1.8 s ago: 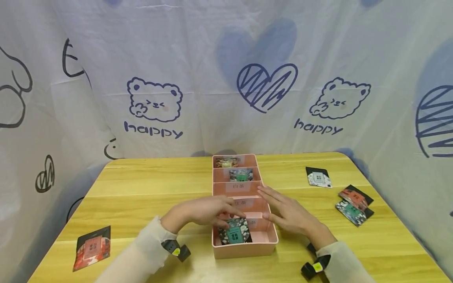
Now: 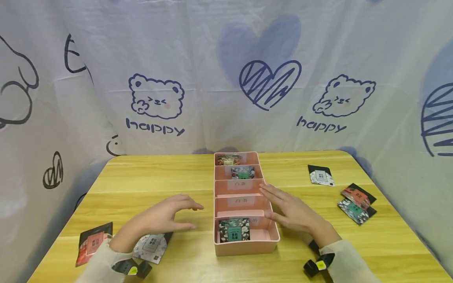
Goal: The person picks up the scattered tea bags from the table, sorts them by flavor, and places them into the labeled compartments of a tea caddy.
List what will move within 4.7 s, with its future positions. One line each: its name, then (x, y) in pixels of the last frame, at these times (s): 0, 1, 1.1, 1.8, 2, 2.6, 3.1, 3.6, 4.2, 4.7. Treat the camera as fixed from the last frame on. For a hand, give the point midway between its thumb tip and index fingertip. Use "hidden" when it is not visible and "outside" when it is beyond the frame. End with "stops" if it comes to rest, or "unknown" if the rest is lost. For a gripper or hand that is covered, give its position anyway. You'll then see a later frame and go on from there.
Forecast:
white and black tea bag: (153, 246) (153, 246) (153, 246) (154, 243) (154, 242) (154, 239) (154, 240) (154, 241) (154, 234) (164, 212)
left hand: (200, 214) (173, 226) (172, 227) (166, 229) (168, 232) (170, 226) (170, 220) (171, 233) (170, 223) (173, 200)

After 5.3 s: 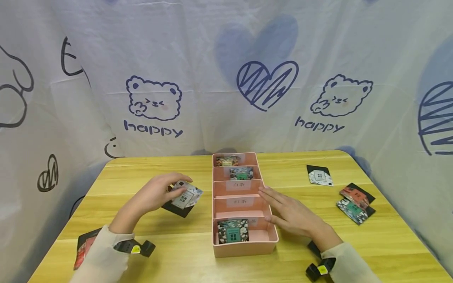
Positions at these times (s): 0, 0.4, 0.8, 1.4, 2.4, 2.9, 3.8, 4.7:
white and black tea bag: (182, 198) (195, 191) (208, 183) (222, 177) (228, 182) (227, 189) stops
left hand: (189, 184) (200, 177) (210, 168) (221, 164) (225, 170) (225, 178) (224, 181) (199, 192)

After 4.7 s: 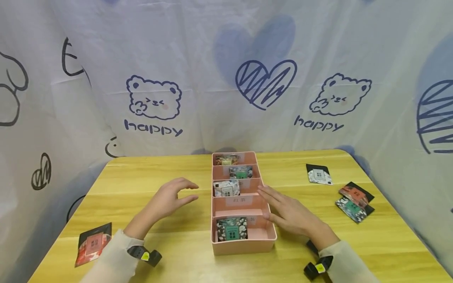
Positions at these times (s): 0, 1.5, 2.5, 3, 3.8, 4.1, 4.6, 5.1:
red and black tea bag: (93, 244) (93, 244) (99, 242) (102, 244) (99, 247) (100, 243) (112, 229) (129, 215)
left hand: (199, 190) (132, 218) (112, 232) (122, 231) (121, 231) (121, 229) (129, 210) (139, 200)

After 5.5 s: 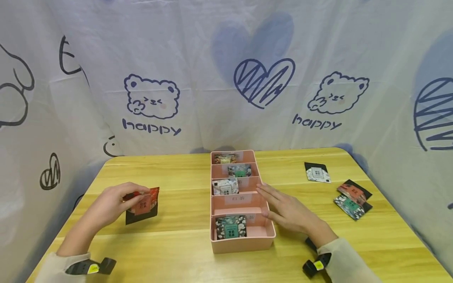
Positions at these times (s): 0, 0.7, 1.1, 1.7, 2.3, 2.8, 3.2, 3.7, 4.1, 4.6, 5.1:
red and black tea bag: (142, 205) (174, 191) (190, 185) (214, 185) (226, 190) (226, 196) (226, 202) stops
left hand: (151, 192) (178, 177) (193, 172) (215, 171) (227, 176) (227, 182) (228, 189) (228, 194) (228, 195) (227, 195) (224, 194)

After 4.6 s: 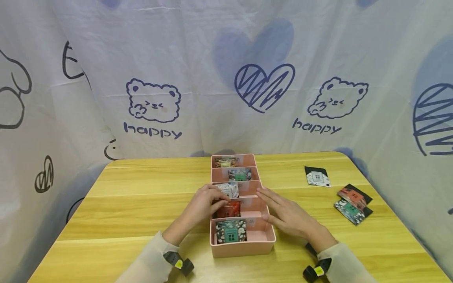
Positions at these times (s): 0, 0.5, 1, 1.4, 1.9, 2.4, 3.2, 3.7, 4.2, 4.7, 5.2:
yellow and black tea bag: hidden hidden hidden hidden hidden (325, 254) (325, 254) (327, 251) (328, 251) (326, 249) (321, 244)
left hand: (227, 198) (225, 198) (218, 193) stops

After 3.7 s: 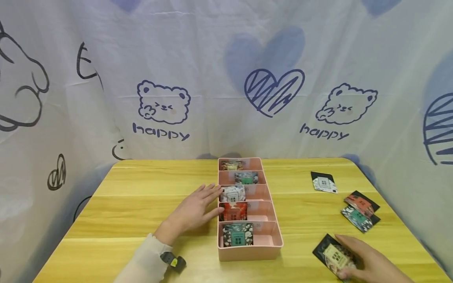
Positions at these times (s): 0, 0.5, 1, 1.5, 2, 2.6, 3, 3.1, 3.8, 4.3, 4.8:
yellow and black tea bag: (335, 257) (336, 257) (334, 255) (329, 250) (319, 235) (308, 222) (304, 210) (303, 208) (288, 178) (278, 161) (265, 153)
right hand: (330, 246) (334, 250) (333, 251) (325, 243) (318, 226) (308, 207) (302, 195) (300, 192) (285, 164) (273, 149) (258, 142)

